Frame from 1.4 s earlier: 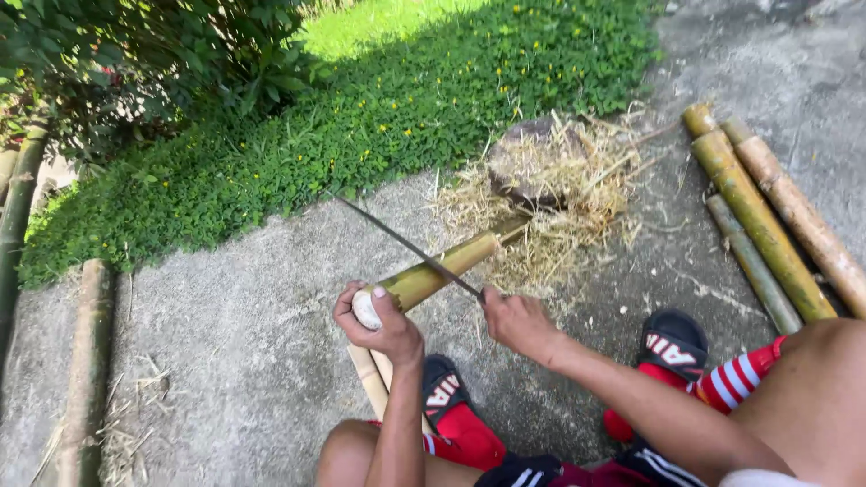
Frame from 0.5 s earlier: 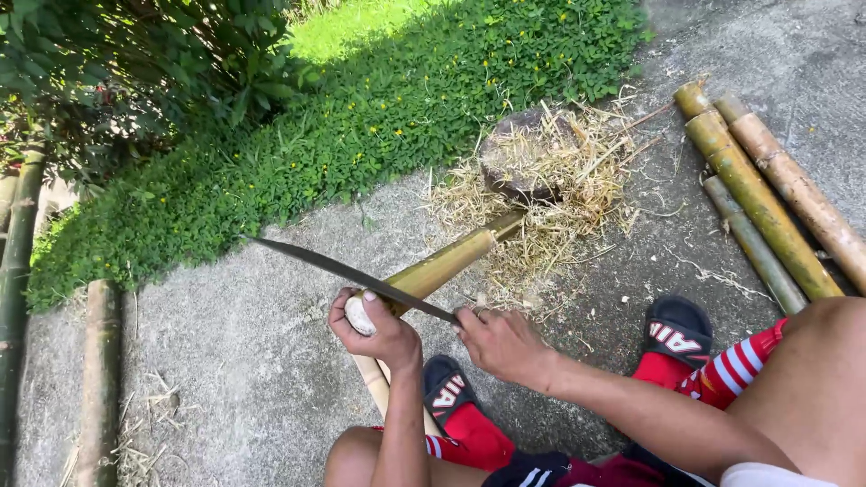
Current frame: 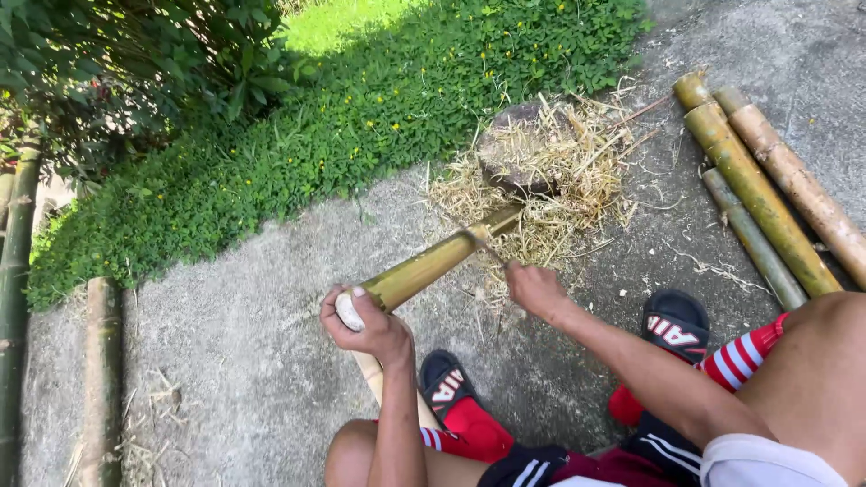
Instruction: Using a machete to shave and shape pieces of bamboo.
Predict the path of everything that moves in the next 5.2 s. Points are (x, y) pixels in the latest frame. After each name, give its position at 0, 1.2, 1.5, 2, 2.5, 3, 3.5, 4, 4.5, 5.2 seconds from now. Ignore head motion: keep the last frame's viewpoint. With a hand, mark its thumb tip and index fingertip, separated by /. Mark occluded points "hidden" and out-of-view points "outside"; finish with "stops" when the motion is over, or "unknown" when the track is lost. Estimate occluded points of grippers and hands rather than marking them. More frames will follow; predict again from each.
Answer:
machete: (474, 238) (404, 275) (449, 264) (437, 253) (485, 236) (458, 259) (369, 282) (410, 276) (432, 263) (415, 266)
short green bamboo piece: (426, 265) (425, 270) (424, 285) (418, 272) (416, 272) (418, 284) (432, 276) (427, 281) (430, 285) (420, 281)
left hand: (356, 295)/(341, 294) (351, 298)/(333, 297) (347, 303)/(327, 300) (348, 297)/(331, 296) (344, 298)/(328, 299) (370, 305)/(340, 293) (393, 304)/(363, 298) (384, 304)/(357, 295) (390, 305)/(362, 299) (374, 309)/(347, 302)
right hand: (518, 275)/(516, 281) (481, 312)/(476, 300) (505, 306)/(497, 291) (501, 294)/(502, 301) (527, 278)/(529, 287) (508, 311)/(508, 313) (467, 345)/(460, 325) (482, 327)/(482, 323) (503, 313)/(498, 307) (479, 310)/(475, 307)

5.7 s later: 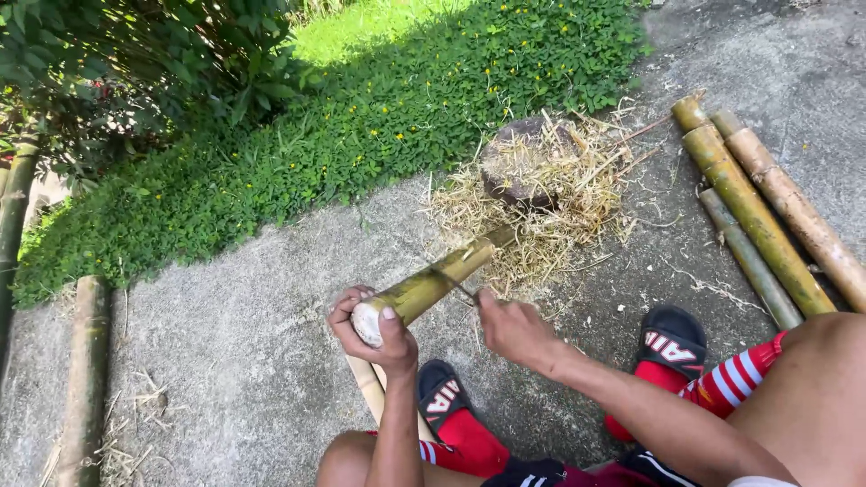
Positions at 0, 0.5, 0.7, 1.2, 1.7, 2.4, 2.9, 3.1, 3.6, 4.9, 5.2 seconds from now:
machete: (436, 269) (447, 264) (485, 243) (489, 242) (491, 251) (441, 279) (387, 283) (413, 272) (439, 264) (492, 247) (420, 271)
left hand: (384, 308)/(357, 299) (379, 313)/(352, 303) (372, 312)/(346, 301) (372, 305)/(346, 297) (366, 296)/(339, 288) (384, 302)/(362, 295) (383, 302)/(358, 299) (379, 308)/(357, 302) (371, 304)/(352, 301) (358, 305)/(339, 298) (369, 303)/(347, 298)
right hand: (494, 310)/(488, 309) (509, 309)/(503, 306) (525, 283)/(524, 297) (537, 293)/(531, 293) (531, 302)/(537, 301) (501, 327)/(498, 318) (483, 339)/(486, 330) (492, 328)/(499, 324) (512, 309)/(518, 316) (540, 287)/(540, 289) (493, 325)/(496, 321)

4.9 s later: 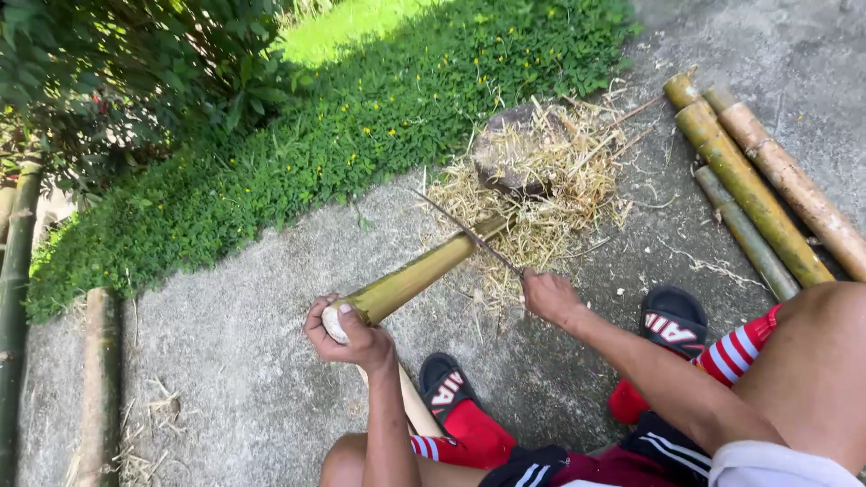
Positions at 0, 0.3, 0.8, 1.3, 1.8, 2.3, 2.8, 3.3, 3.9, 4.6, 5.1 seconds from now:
machete: (478, 239) (405, 267) (396, 266) (467, 247) (402, 261) (444, 242) (408, 261) (443, 238) (475, 234) (411, 267) (367, 285)
short green bamboo piece: (413, 277) (412, 268) (403, 276) (409, 278) (404, 271) (409, 267) (408, 269) (406, 269) (395, 270) (409, 273) (413, 264)
left hand: (341, 304)/(322, 298) (350, 301)/(329, 297) (340, 307)/(321, 301) (344, 304)/(324, 303) (339, 301)/(319, 300) (336, 303)/(318, 300) (350, 300)/(327, 294) (352, 302)/(331, 295) (336, 288)/(312, 287) (371, 293)/(346, 290) (371, 295)/(349, 296)
right hand: (527, 275)/(528, 277) (479, 315)/(483, 312) (474, 303)/(480, 304) (520, 287)/(519, 288) (476, 308)/(474, 304) (511, 284)/(509, 283) (478, 308)/(477, 302) (505, 286)/(506, 288) (519, 294)/(511, 287) (487, 327)/(485, 322) (465, 328)/(462, 313)

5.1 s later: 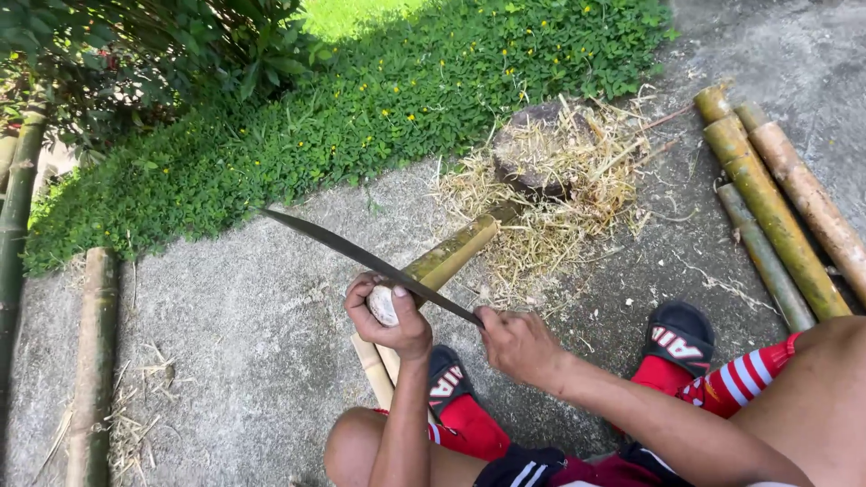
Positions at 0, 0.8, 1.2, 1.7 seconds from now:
machete: (390, 273) (477, 239) (407, 264) (474, 232)
right hand: (485, 327)/(483, 311) (533, 290)/(527, 287) (484, 317)/(486, 313) (523, 278)/(517, 276)

